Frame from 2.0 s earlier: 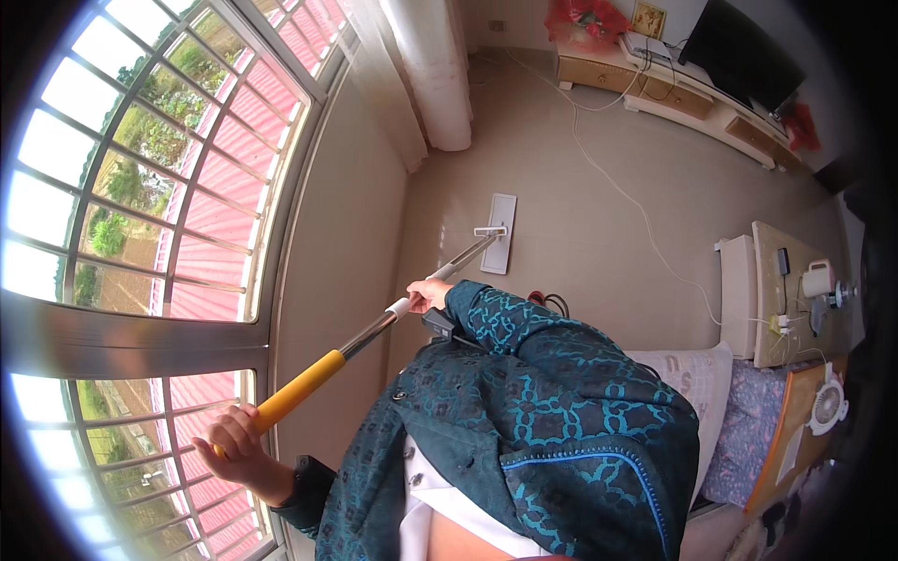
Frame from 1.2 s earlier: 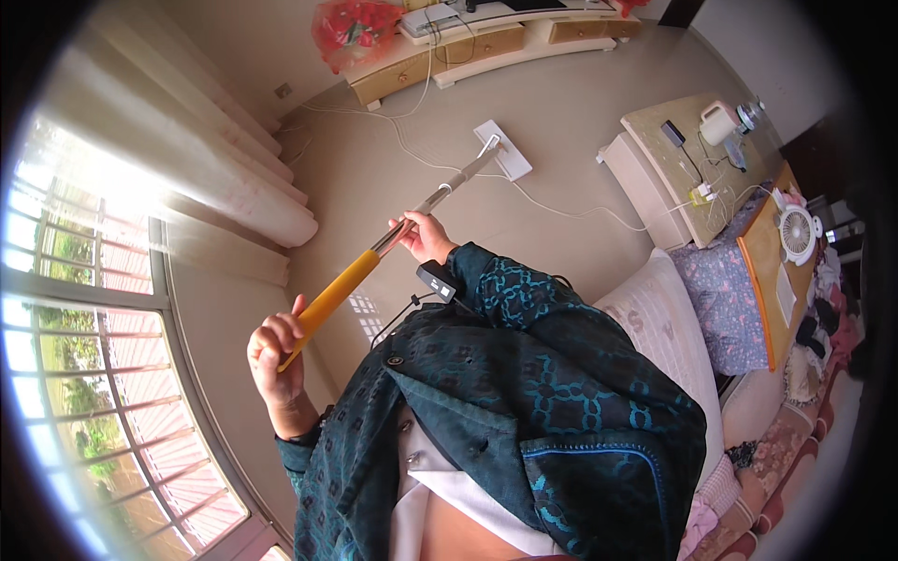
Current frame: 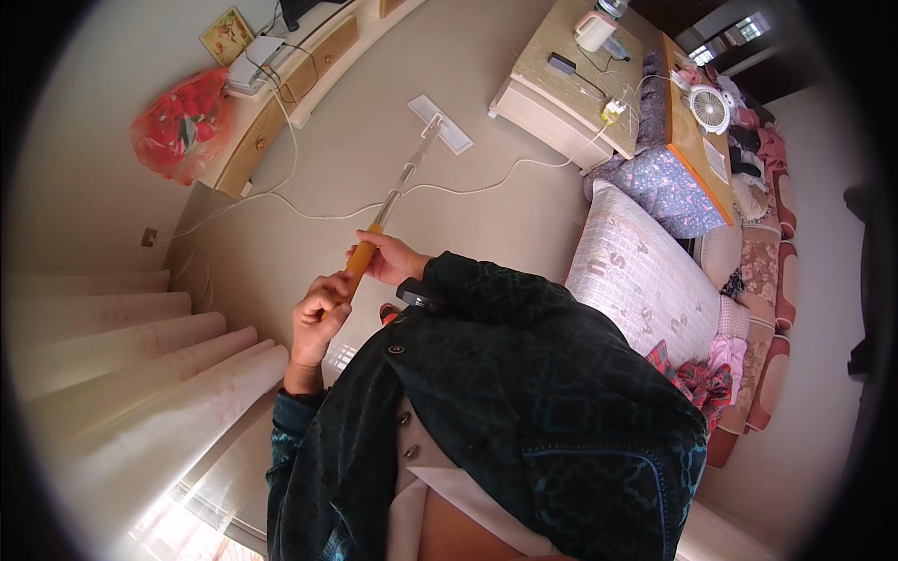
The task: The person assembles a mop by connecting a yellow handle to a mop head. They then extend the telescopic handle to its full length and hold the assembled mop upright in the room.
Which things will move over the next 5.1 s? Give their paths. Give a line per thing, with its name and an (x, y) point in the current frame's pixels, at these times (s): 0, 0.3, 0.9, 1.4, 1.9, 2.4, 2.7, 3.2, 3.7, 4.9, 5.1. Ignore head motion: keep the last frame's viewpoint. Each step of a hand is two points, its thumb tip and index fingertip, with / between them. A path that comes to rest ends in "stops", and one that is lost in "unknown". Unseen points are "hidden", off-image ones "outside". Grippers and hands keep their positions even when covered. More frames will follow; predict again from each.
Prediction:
flat mop with yellow handle: (397, 189) (399, 148) (459, 55) (476, 32) outside outside outside outside outside outside outside
left hand: (348, 309)/(331, 320) (339, 247)/(331, 260) (386, 95)/(385, 94) (435, 67)/(428, 68) (415, 10)/(418, 13) outside outside outside outside outside outside
right hand: (359, 233)/(356, 242) (358, 205)/(351, 213) (395, 96)/(389, 103) (430, 65)/(423, 73) (426, 12)/(418, 21) outside/(424, 5) outside outside outside outside outside

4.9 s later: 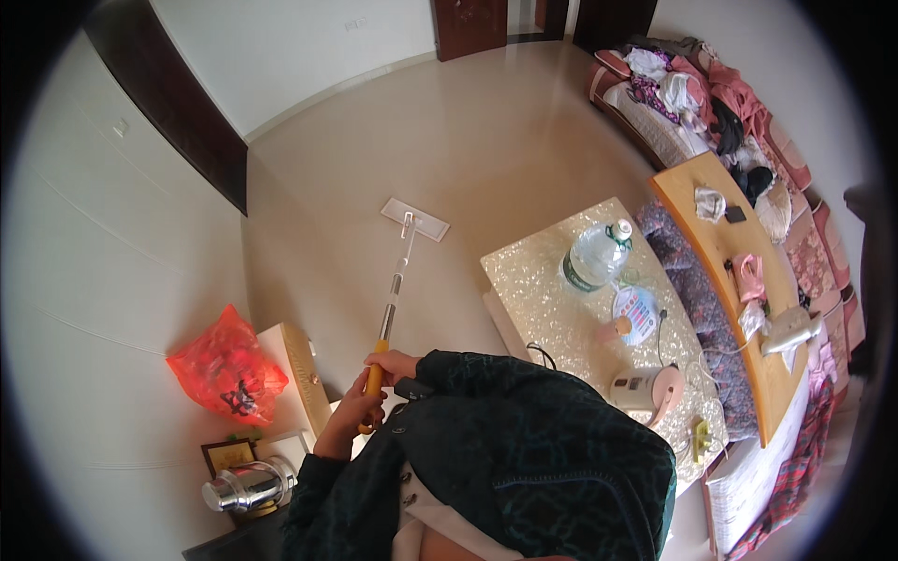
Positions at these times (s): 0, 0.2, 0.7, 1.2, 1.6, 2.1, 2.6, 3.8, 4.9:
flat mop with yellow handle: (396, 285) (389, 256) (378, 180) (379, 149) (392, 107) (394, 75) (377, 53) (422, 30) (344, 38)
left hand: (379, 397)/(371, 368) (373, 361)/(365, 333) (347, 255)/(351, 234) (332, 209)/(340, 198) (342, 141)/(339, 143) (352, 99)/(357, 101) (332, 75)/(344, 76) (390, 35)/(395, 41) (321, 31)/(321, 38)
right hand: (364, 360)/(366, 366) (360, 328)/(361, 332) (350, 234)/(350, 239) (344, 201)/(345, 207) (352, 145)/(352, 151) (364, 109)/(363, 113) (352, 82)/(351, 85) (406, 48)/(405, 52) (344, 59)/(343, 60)

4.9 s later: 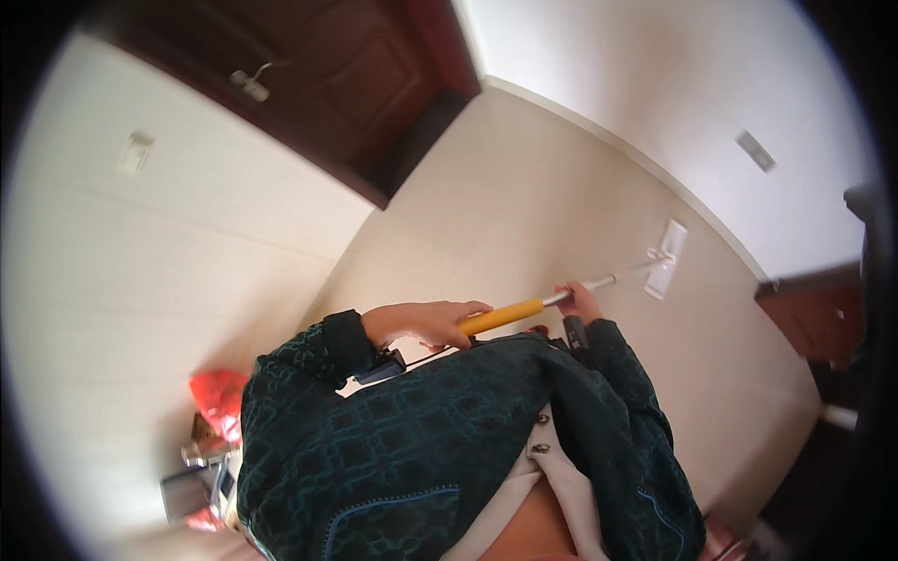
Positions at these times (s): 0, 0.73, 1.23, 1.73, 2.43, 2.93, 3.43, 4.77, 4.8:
flat mop with yellow handle: (586, 288) (717, 358) (739, 429) (738, 417) (772, 420) (776, 495) (776, 542) (745, 453) (745, 453)
left hand: (466, 348)/(489, 311) (666, 394)/(679, 364) (725, 421)/(733, 404) (766, 395)/(756, 385) (822, 349)/(805, 361) (793, 492)/(792, 472) (761, 551)/(767, 524) (705, 440)/(715, 438) (705, 441)/(715, 439)
right hand: (566, 282)/(563, 284) (685, 339)/(680, 343) (723, 402)/(718, 402) (719, 387)/(711, 389) (734, 377)/(729, 384) (770, 446)/(762, 443) (774, 531)/(769, 521) (626, 488)/(624, 481) (625, 489)/(624, 482)

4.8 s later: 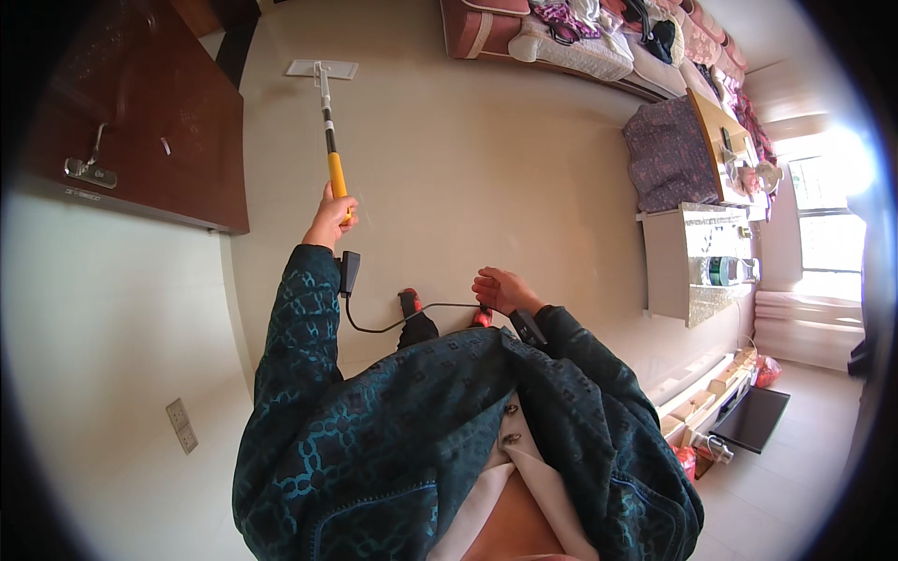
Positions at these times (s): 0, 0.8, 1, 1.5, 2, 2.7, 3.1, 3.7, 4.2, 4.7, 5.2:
flat mop with yellow handle: (328, 122) (431, 252) (464, 207) (547, 150) (531, 240) (493, 267) (476, 259) (485, 234) (504, 238) (493, 255) (471, 257)
left hand: (355, 206)/(344, 185) (375, 421)/(365, 366) (388, 363)/(382, 310) (480, 243)/(471, 199) (447, 406)/(446, 332) (357, 450)/(357, 414) (319, 415)/(314, 396) (292, 362)/(290, 352) (313, 356)/(309, 349) (350, 353)/(340, 349) (362, 333)/(351, 329)
right hand: (486, 269)/(480, 274) (407, 257)/(408, 263) (447, 241)/(445, 249) (541, 235)/(534, 240) (498, 235)/(491, 244) (484, 239)/(483, 248) (489, 230)/(486, 241) (494, 227)/(503, 231) (518, 235)/(518, 239) (525, 240)/(524, 264) (493, 268)/(501, 279)

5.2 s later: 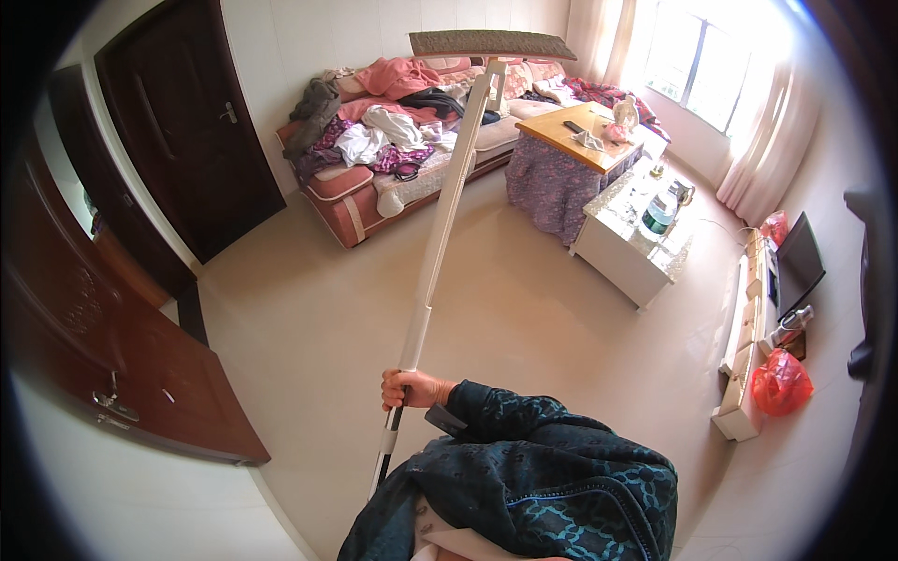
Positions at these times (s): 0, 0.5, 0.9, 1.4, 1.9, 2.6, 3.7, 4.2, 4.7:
flat mop with yellow handle: (403, 388) (353, 424) (349, 433) (366, 415) (385, 393) (402, 378) (486, 316) (489, 320) (434, 276)
left hand: (378, 485)/(369, 487) (372, 486)/(363, 488) (374, 488)/(366, 491) (377, 490)/(370, 494) (383, 499)/(377, 504) (382, 528)/(376, 532) (377, 296)/(384, 292) (403, 217)/(405, 195) (337, 232)/(333, 245)
right hand: (387, 384)/(399, 388) (345, 436)/(353, 434) (346, 446)/(351, 442) (372, 415)/(376, 413) (400, 374)/(400, 374) (425, 344)/(427, 349) (463, 339)/(466, 344) (491, 310)/(486, 315) (439, 304)/(438, 307)

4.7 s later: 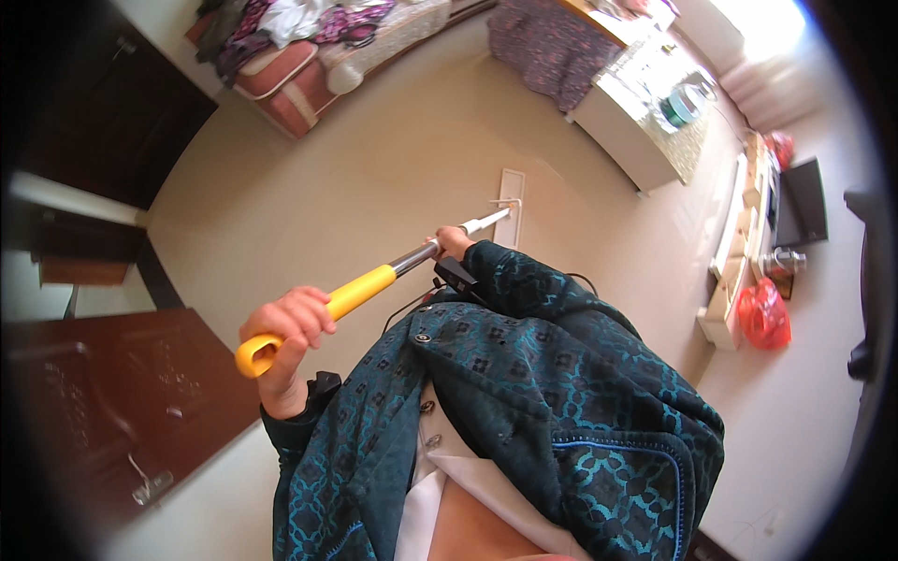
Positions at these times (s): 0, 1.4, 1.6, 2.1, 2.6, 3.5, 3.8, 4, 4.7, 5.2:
flat mop with yellow handle: (443, 244) (598, 277) (589, 259) (456, 199) (399, 194) (419, 188) (420, 188) (407, 195) (407, 178) (417, 177)
left hand: (305, 342)/(302, 346) (578, 223)/(575, 229) (555, 223)/(549, 229) (377, 319)/(363, 319) (220, 346)/(232, 353) (331, 264)/(338, 265) (344, 266)/(352, 266) (347, 270)/(356, 266) (327, 263)/(338, 265) (294, 223)/(301, 226)
right hand: (437, 234)/(435, 234) (579, 263)/(564, 265) (564, 242)/(551, 246) (436, 181)/(435, 187) (393, 180)/(387, 193) (402, 180)/(402, 192) (399, 183)/(400, 194) (393, 186)/(394, 195) (392, 171)/(412, 174) (419, 162)/(415, 174)

